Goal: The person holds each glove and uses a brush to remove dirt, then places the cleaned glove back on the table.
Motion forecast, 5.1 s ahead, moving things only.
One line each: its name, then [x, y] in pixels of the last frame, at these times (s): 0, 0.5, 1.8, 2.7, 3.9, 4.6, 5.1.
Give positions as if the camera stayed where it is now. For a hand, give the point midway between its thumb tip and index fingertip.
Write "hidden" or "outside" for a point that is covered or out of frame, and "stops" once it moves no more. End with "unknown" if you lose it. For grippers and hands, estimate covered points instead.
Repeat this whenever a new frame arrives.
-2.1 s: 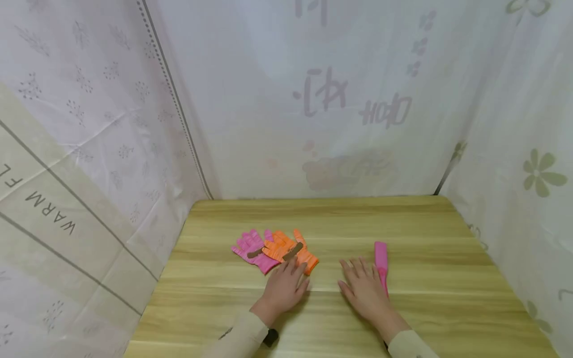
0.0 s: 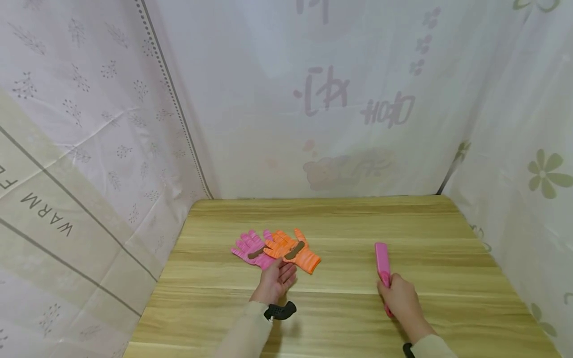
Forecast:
orange glove: [293, 251] [292, 251] [300, 260] [307, 263] [312, 269] [310, 269] [307, 267]
pink brush: [384, 272] [384, 273] [373, 264] [340, 258] [316, 257] stops
left hand: [294, 258] [293, 256] [295, 249] [301, 251] [318, 257] [315, 252] [308, 255]
right hand: [392, 286] [393, 288] [381, 270] [349, 266] [323, 263] [324, 267] [324, 268]

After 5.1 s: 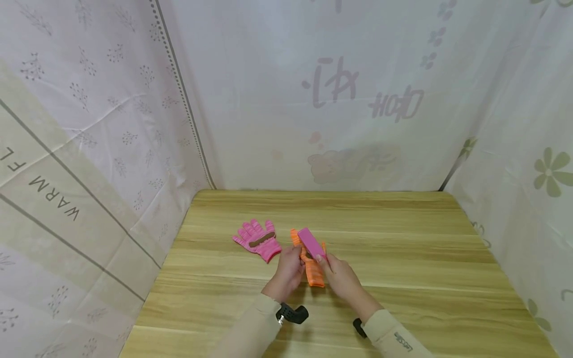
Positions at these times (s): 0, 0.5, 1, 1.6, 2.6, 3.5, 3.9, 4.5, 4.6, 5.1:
left hand: [311, 247] [308, 247] [309, 248] [314, 246] [315, 246] [312, 247] [299, 243] [314, 247] [316, 246] [309, 244]

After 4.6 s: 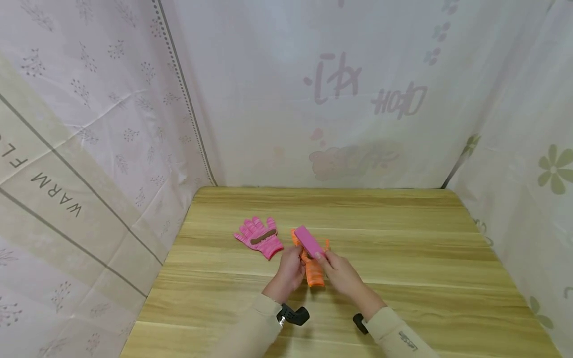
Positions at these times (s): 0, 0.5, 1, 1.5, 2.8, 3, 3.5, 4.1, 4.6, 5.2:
orange glove: [312, 260] [308, 257] [304, 254] [299, 251] [308, 260] [306, 258] [303, 258] [298, 255] [298, 252] [305, 256]
pink brush: [316, 251] [318, 254] [319, 255] [325, 258] [314, 253] [315, 253] [318, 255] [322, 257] [329, 259] [321, 257]
left hand: [318, 244] [311, 242] [307, 241] [297, 239] [311, 240] [312, 240] [306, 242] [299, 239] [299, 238] [310, 240]
right hand: [325, 258] [328, 262] [330, 265] [336, 267] [325, 261] [324, 259] [330, 265] [333, 267] [339, 268] [332, 265]

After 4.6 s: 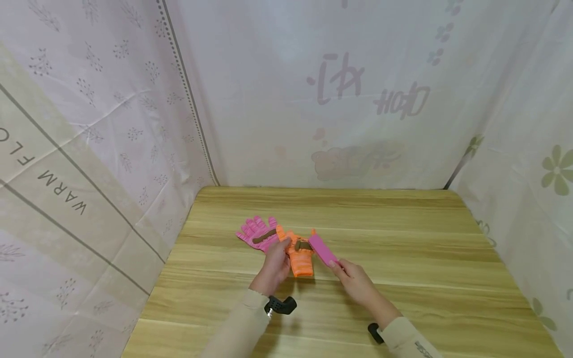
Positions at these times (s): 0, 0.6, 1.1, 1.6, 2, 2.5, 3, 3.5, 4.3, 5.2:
orange glove: [300, 252] [307, 256] [311, 258] [309, 260] [309, 261] [304, 258] [302, 254] [307, 259] stops
pink brush: [330, 259] [323, 257] [316, 253] [318, 257] [320, 259] [326, 262] [329, 261] [326, 257] [316, 254] [322, 256]
left hand: [301, 237] [312, 240] [313, 243] [311, 244] [311, 244] [306, 242] [309, 240] [311, 242] stops
right hand: [341, 268] [334, 265] [325, 255] [328, 257] [330, 263] [337, 268] [340, 268] [337, 264] [327, 260] [334, 263]

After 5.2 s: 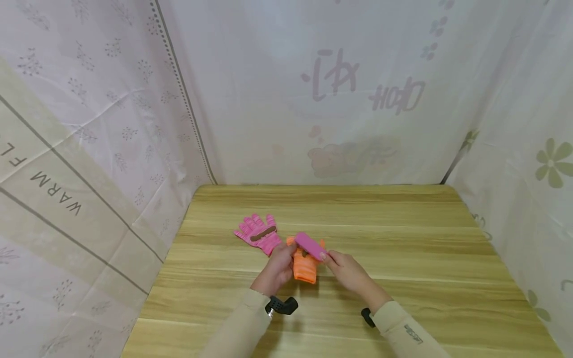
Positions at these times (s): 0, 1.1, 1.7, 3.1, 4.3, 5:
left hand: [312, 241] [299, 238] [310, 240] [310, 242] [298, 238] [316, 247]

